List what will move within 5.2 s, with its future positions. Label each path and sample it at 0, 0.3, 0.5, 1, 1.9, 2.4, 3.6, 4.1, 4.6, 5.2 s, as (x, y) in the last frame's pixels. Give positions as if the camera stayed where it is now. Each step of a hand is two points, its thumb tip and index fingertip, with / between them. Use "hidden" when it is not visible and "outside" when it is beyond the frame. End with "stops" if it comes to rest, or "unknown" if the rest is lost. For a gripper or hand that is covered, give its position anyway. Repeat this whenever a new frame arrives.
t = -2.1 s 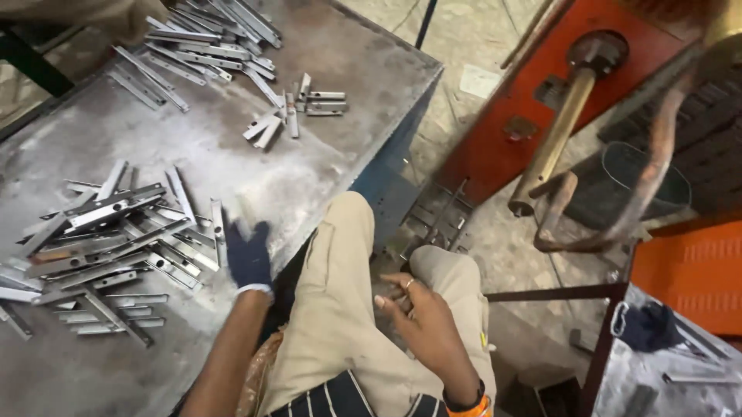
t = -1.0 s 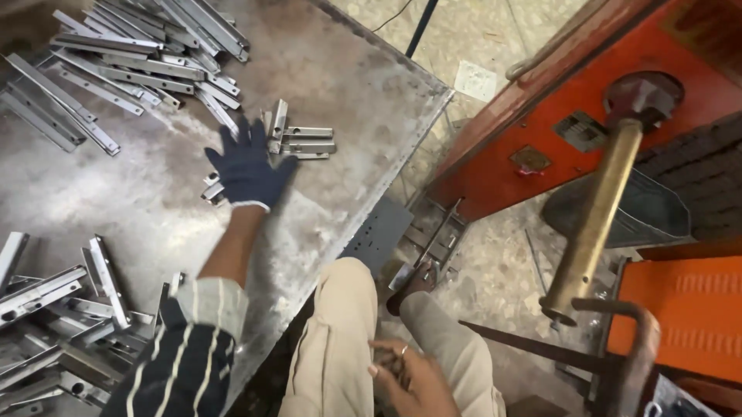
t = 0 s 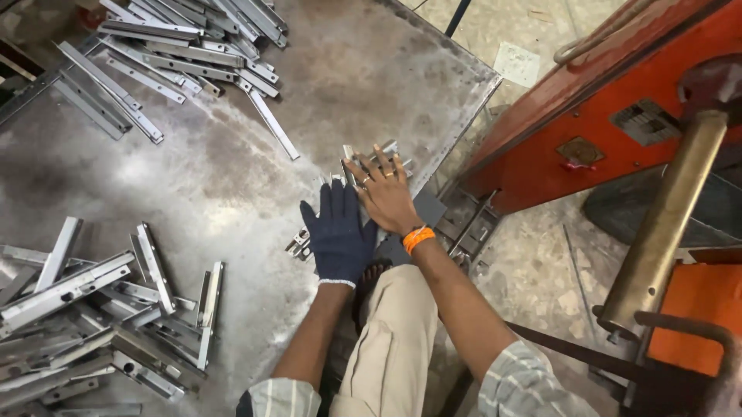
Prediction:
short steel channel piece: hidden hidden (314, 231) (304, 219) (494, 390) outside outside outside outside outside
bunch of short steel channel pieces: (373, 168) (359, 180) stops
left hand: (372, 221)/(348, 187) (327, 218)/(308, 192) (301, 238)/(294, 219) (300, 228)/(287, 215) outside/(492, 401) outside outside outside outside outside
right hand: (357, 191)/(346, 160) (386, 220)/(392, 193) (451, 341)/(452, 329) outside outside outside outside outside outside outside

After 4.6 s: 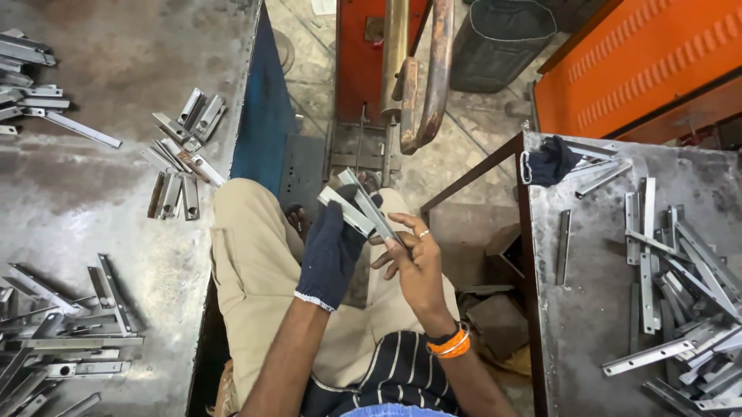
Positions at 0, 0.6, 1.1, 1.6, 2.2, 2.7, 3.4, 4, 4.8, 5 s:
long steel channel strip: (372, 211) (349, 220) (359, 208) (361, 209) (375, 209) (385, 209) (427, 185) (432, 158) (441, 99) (443, 95)
left hand: (331, 204)/(352, 188) (346, 205)/(357, 199) (360, 211)/(370, 189) (357, 214)/(370, 202) (367, 222)/(374, 209) (373, 217)/(382, 211) (409, 190)/(435, 183) (416, 176)/(430, 168) (419, 170)/(409, 130) (427, 176)/(411, 124)
right hand: (388, 241)/(389, 216) (363, 248)/(359, 221) (375, 239)/(377, 232) (374, 249)/(377, 232) (382, 247)/(388, 223) (390, 249)/(396, 227) (417, 237)/(425, 215) (426, 208)/(433, 188) (425, 174)/(435, 130) (419, 169)/(433, 126)

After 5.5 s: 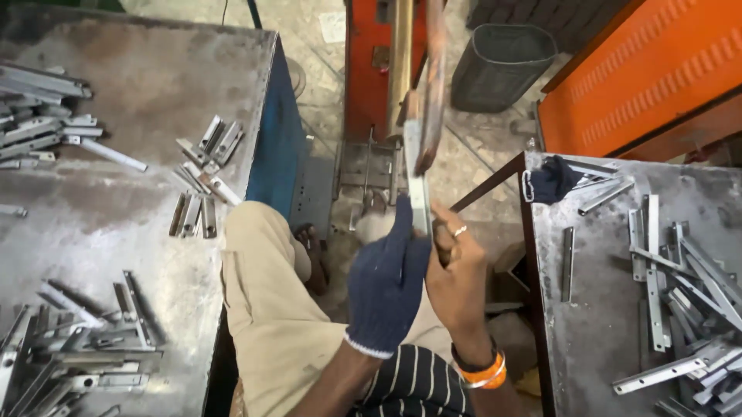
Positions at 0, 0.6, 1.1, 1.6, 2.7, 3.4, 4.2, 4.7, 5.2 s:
long steel channel strip: (416, 177) (262, 230) hidden hidden hidden hidden hidden hidden hidden
short steel channel piece: hidden hidden hidden (192, 195) (424, 242) (408, 256) (392, 250) (368, 250) hidden
long steel channel strip: hidden hidden hidden hidden hidden (614, 270) (440, 244) (375, 246) (384, 238)
left hand: (426, 242)/(404, 197) (259, 229)/(276, 224) (123, 300)/(97, 297) (225, 201)/(214, 206) (425, 234)/(437, 223) (402, 233)/(420, 238) (388, 242)/(397, 229) (365, 237)/(379, 238) (376, 242)/(397, 233)
right hand: (430, 233)/(433, 195) (308, 281)/(306, 251) (309, 284)/(308, 266) (347, 275)/(347, 257) (469, 241)/(467, 245) (594, 254)/(594, 260) (430, 257)/(444, 233) (389, 271)/(386, 243) (396, 276)/(397, 252)

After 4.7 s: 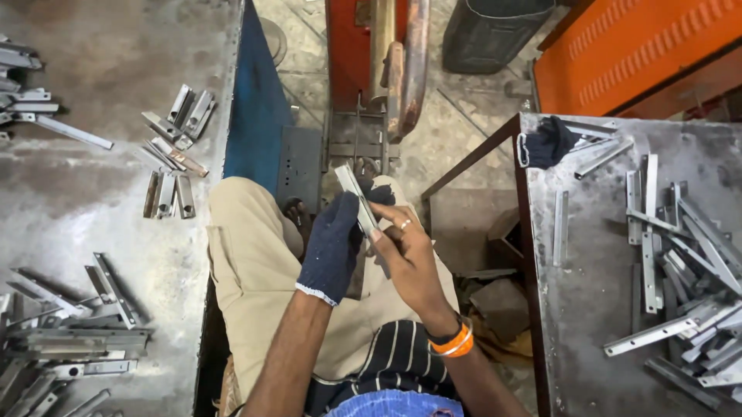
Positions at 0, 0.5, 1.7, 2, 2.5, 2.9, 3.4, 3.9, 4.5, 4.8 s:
long steel channel strip: (361, 208) (367, 199) (391, 193) (409, 172) (410, 160) (412, 133) (415, 101) (422, 139) (134, 248) (15, 295)
left hand: (351, 199)/(366, 201) (361, 202)/(383, 194) (388, 207)/(400, 203) (404, 173)/(423, 185) (403, 169)/(426, 176) (401, 141)/(405, 137) (412, 172)/(396, 125) (414, 208)/(411, 183) (163, 238)/(146, 243) (138, 250)/(108, 249)
right hand: (375, 233)/(372, 205) (383, 238)/(384, 213) (402, 236)/(405, 216) (417, 213)/(418, 192) (417, 208)/(421, 187) (413, 200)/(426, 153) (410, 170)/(420, 127) (416, 201)/(430, 163) (274, 258)/(270, 227) (272, 269)/(268, 248)

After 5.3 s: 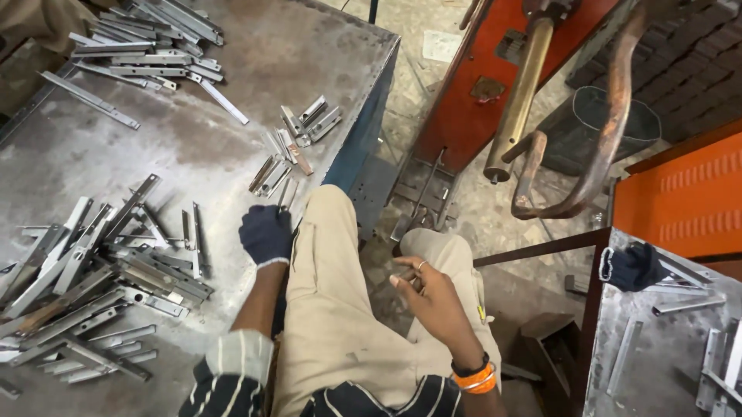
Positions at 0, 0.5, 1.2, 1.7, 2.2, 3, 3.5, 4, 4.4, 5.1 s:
short steel channel piece: (286, 197) (293, 223) (423, 238) (469, 287) (480, 285) (436, 252) (461, 268) hidden hidden hidden
long steel channel strip: (624, 357) (624, 357) (624, 357) (624, 357) (628, 340) (480, 254) (470, 257) (485, 262) stops
left hand: (287, 213)/(277, 213) (286, 237)/(283, 235) (399, 247)/(399, 245) (480, 313)/(483, 295) (479, 279)/(487, 273) (424, 252)/(432, 252) (461, 262)/(471, 251) (474, 275)/(475, 255) (480, 277)/(481, 261) (480, 269)/(500, 273)
right hand: (393, 281)/(395, 262) (386, 286)/(387, 266) (432, 252)/(430, 241) (557, 290)/(549, 287) (623, 351)/(629, 357) (484, 294)/(489, 265) (466, 301)/(475, 278) (482, 305)/(490, 291) stops

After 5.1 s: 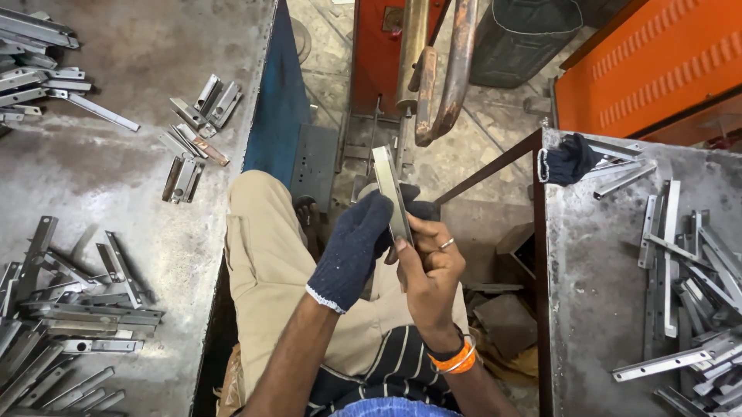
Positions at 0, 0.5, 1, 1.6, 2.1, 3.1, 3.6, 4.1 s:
long steel channel strip: (393, 197) (400, 195) (437, 164) (445, 162) (445, 105) (305, 185) hidden hidden
left hand: (385, 204)/(410, 202) (395, 204)/(411, 208) (434, 163)/(460, 179) (445, 159)/(453, 160) (443, 176)/(431, 124) (284, 174)/(319, 183) (106, 269)/(59, 274) (180, 185)/(170, 188)
right hand: (402, 240)/(403, 219) (409, 235)/(410, 226) (442, 206)/(445, 197) (445, 215)/(460, 172) (437, 165)/(452, 127) (328, 227)/(325, 202) (285, 271)/(284, 257) (298, 225)/(299, 225)

